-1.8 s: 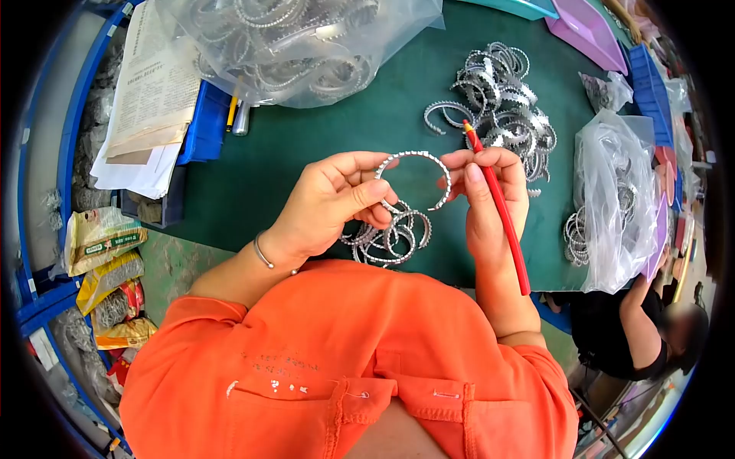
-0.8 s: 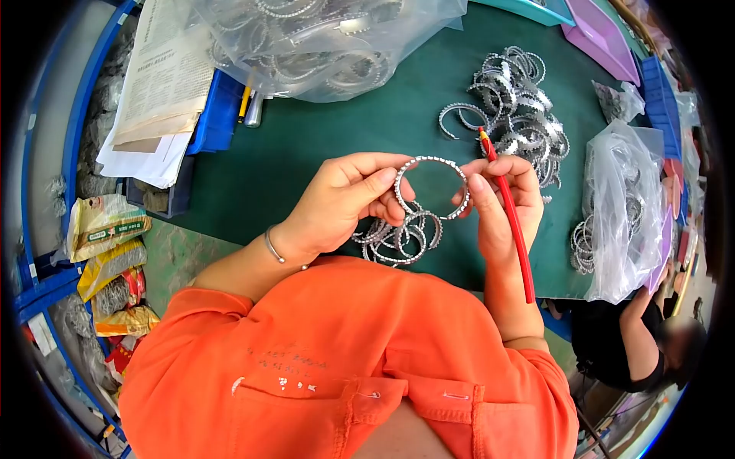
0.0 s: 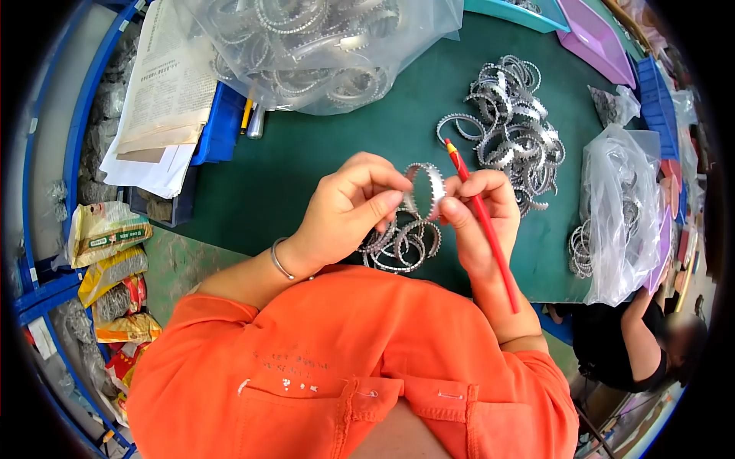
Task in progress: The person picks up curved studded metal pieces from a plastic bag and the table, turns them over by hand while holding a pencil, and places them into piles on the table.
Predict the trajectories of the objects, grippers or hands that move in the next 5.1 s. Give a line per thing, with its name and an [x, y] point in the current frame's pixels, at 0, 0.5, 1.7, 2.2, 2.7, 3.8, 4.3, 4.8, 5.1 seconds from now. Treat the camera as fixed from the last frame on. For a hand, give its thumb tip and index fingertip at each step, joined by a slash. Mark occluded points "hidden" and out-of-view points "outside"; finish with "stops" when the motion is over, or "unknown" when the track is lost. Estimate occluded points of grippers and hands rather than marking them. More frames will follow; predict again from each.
red pencil: [486, 225] [504, 209] [500, 225] [508, 241] [509, 235] [631, 238] [478, 180] [504, 207] [499, 224]
curved studded metal piece: [425, 190] [435, 190] [432, 192] [430, 202] [433, 205] [665, 206] hidden hidden hidden
curved studded metal piece: [471, 127] [471, 127] [471, 127] [471, 127] [471, 127] [471, 127] [465, 140] [456, 156] [443, 178]
left hand: [398, 198]/[409, 172] [395, 189]/[410, 176] [389, 184]/[407, 181] [398, 210]/[405, 175] [392, 208]/[400, 186] [400, 210]/[413, 179] [404, 212]/[419, 194] [407, 198]/[406, 128] [410, 191]/[422, 152]
right hand: [445, 206]/[467, 189] [478, 190]/[483, 176] [469, 204]/[484, 191] [456, 228]/[499, 211] [463, 219]/[502, 204] [643, 200]/[652, 204] [479, 159]/[477, 149] [466, 175]/[482, 162] [458, 207]/[480, 189]

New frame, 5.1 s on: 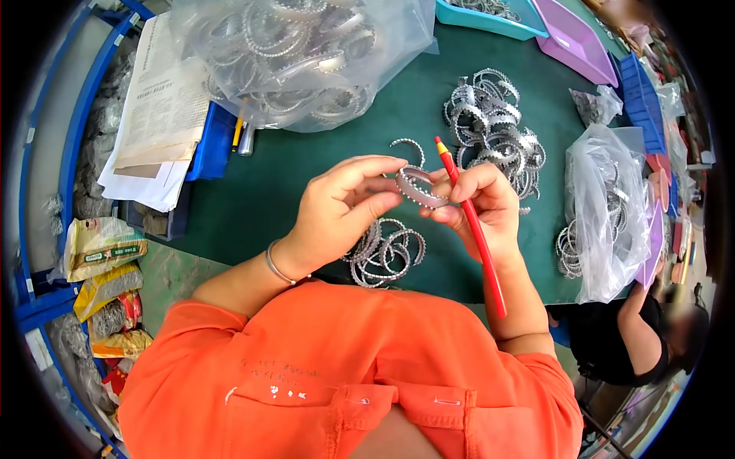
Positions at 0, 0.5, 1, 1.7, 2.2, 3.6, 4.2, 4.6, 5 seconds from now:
red pencil: [475, 226] [464, 223] [461, 225] [456, 226] [456, 225] [494, 213] [494, 214] [460, 230] [487, 206]
curved studded metal piece: [423, 187] [410, 189] [409, 190] [408, 193] [408, 192] [419, 198] [420, 193] [412, 177] [422, 188]
left hand: [390, 201]/[400, 163] [379, 201]/[385, 187] [377, 203]/[382, 194] [376, 203]/[378, 194] [376, 201]/[379, 194] [371, 175]/[398, 174] [386, 200]/[399, 183] [396, 214]/[405, 192] [388, 202]/[396, 170]
right hand: [435, 213]/[455, 194] [430, 225]/[461, 192] [429, 227]/[459, 195] [426, 227]/[454, 196] [426, 227]/[454, 196] [453, 184]/[467, 174] [465, 179]/[477, 172] [420, 205]/[438, 193] [462, 187]/[465, 176]

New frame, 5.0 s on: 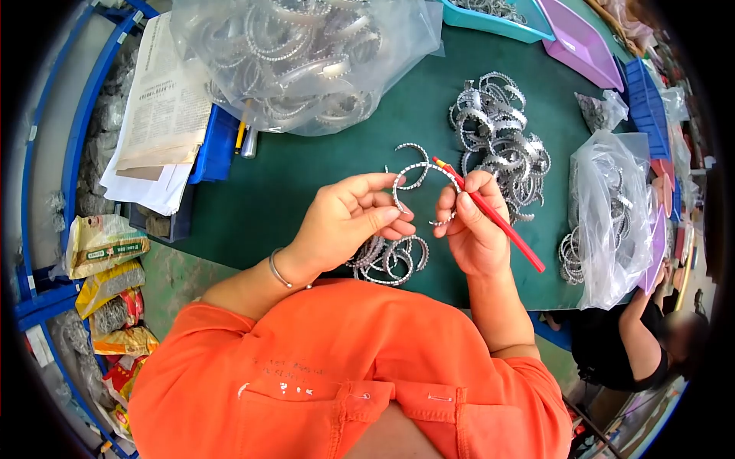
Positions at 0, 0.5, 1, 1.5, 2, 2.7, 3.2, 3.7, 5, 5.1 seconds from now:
red pencil: [491, 215] [492, 219] [493, 224] [569, 43] [419, 160] [453, 206] [479, 231] [469, 236] [488, 231] [487, 229]
curved studded metal piece: [409, 164] [409, 164] [409, 164] [409, 164] [409, 172] [399, 207] [405, 213] [414, 211] [426, 201] [424, 201]
left hand: [392, 209]/[400, 177] [391, 210]/[398, 180] [387, 196]/[390, 159] [357, 174]/[359, 154] [364, 179]/[369, 161] [371, 192]/[380, 179] [383, 201]/[387, 187] [390, 216]/[396, 194] stops

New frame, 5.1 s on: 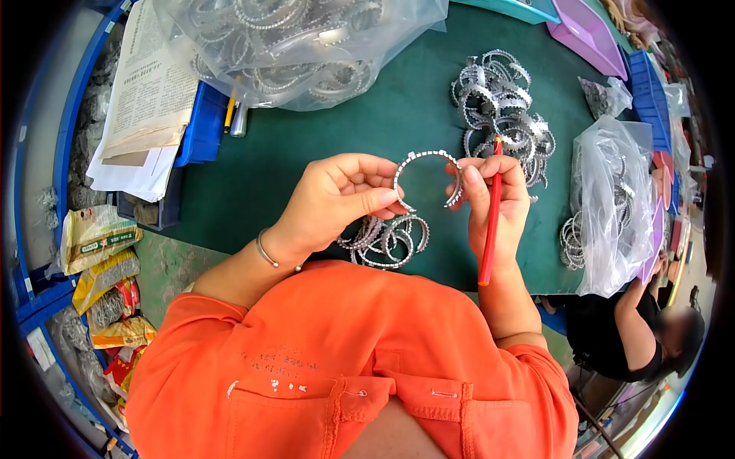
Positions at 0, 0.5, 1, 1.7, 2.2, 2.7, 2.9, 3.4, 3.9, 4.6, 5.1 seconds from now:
red pencil: [494, 211] [456, 222] [485, 207] [488, 205] [494, 203] [474, 199] [477, 202] [472, 204] [471, 207] [496, 233] [489, 237]
curved studded metal piece: [428, 180] [406, 182] [413, 182] [411, 196] [415, 185] [403, 201] [404, 203] [396, 206] [391, 198] [425, 201] [418, 205]
left hand: [390, 192]/[397, 173] [386, 189]/[390, 172] [389, 193]/[396, 159] [379, 186]/[397, 174] [378, 182]/[394, 172] [375, 208]/[383, 180] [377, 208]/[384, 179] [378, 227]/[384, 177] [369, 202]/[373, 163] [385, 206]/[396, 170] [377, 199]/[392, 179]
right hand: [465, 174]/[484, 172] [430, 195]/[444, 193] [453, 179]/[470, 172] [446, 175]/[456, 172] [456, 171]/[474, 174] [442, 186]/[459, 187] [443, 188]/[458, 188] [440, 187]/[454, 192] [439, 189]/[454, 192] [464, 197]/[480, 198] [459, 201]/[473, 202]

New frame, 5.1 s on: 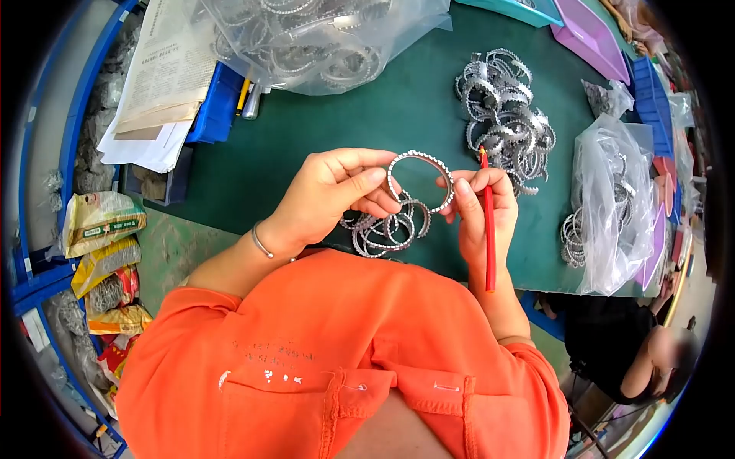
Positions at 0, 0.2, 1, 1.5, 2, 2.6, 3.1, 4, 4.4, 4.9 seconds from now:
red pencil: [489, 218] [484, 220] [484, 224] [482, 225] [471, 211] [445, 220] [536, 192] [501, 199] [489, 211] [500, 208]
curved studded metal piece: [420, 181] [418, 182] [415, 181] [415, 179] [423, 169] [415, 167] [412, 193] [427, 192] [403, 158] [371, 196]
left hand: [381, 175]/[396, 159] [381, 169]/[395, 161] [384, 189]/[389, 157] [384, 182]/[385, 161] [382, 178]/[386, 151] [399, 176]/[407, 139] [388, 172]/[398, 155] [391, 182]/[402, 166] [365, 158]/[374, 139] [359, 192]/[365, 176]
right hand: [461, 182]/[473, 184] [457, 187]/[473, 187] [441, 206]/[484, 199] [444, 202]/[483, 196] [444, 188]/[472, 173] [421, 201]/[437, 187] [532, 164]/[514, 143] [466, 176]/[472, 182] [447, 191]/[464, 171] [471, 182]/[486, 175]

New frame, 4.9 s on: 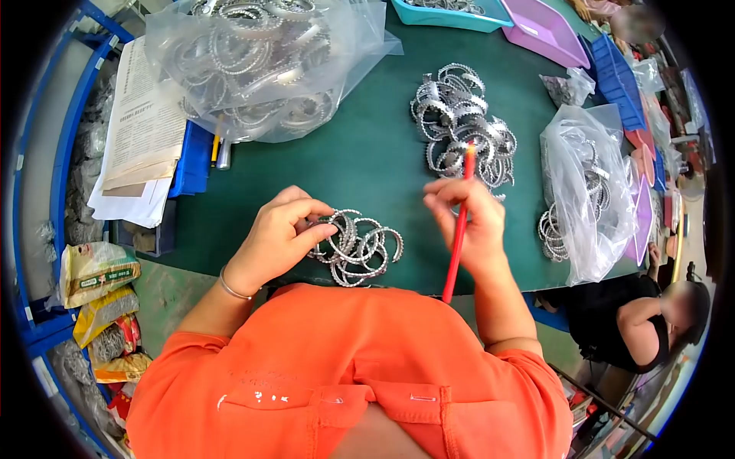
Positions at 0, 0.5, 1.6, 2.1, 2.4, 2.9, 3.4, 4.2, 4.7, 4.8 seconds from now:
red pencil: [461, 223] [531, 142] [459, 210] [450, 211] [452, 208] [447, 212] [448, 213] [431, 212] [445, 206] [448, 203]
curved studded metal piece: hidden [483, 103] [364, 206] [372, 214] [374, 218] [377, 212] [382, 207] [371, 203] [373, 196] [376, 195]
left hand: [327, 229]/[331, 213] [327, 220]/[330, 212] [336, 202]/[350, 192] [344, 209]/[359, 195] [347, 213]/[360, 195] [351, 222]/[361, 192] [351, 217]/[362, 193] [347, 212]/[356, 194] [334, 184]/[341, 166] [338, 190]/[352, 178]
right hand: [430, 202]/[442, 194] [492, 111]/[512, 113] [423, 181]/[435, 179] [408, 183]/[421, 189] [413, 178]/[426, 180] [404, 188]/[424, 190] [409, 183]/[428, 189] [404, 182]/[419, 182] [409, 183]/[422, 179] [415, 180]/[426, 178]

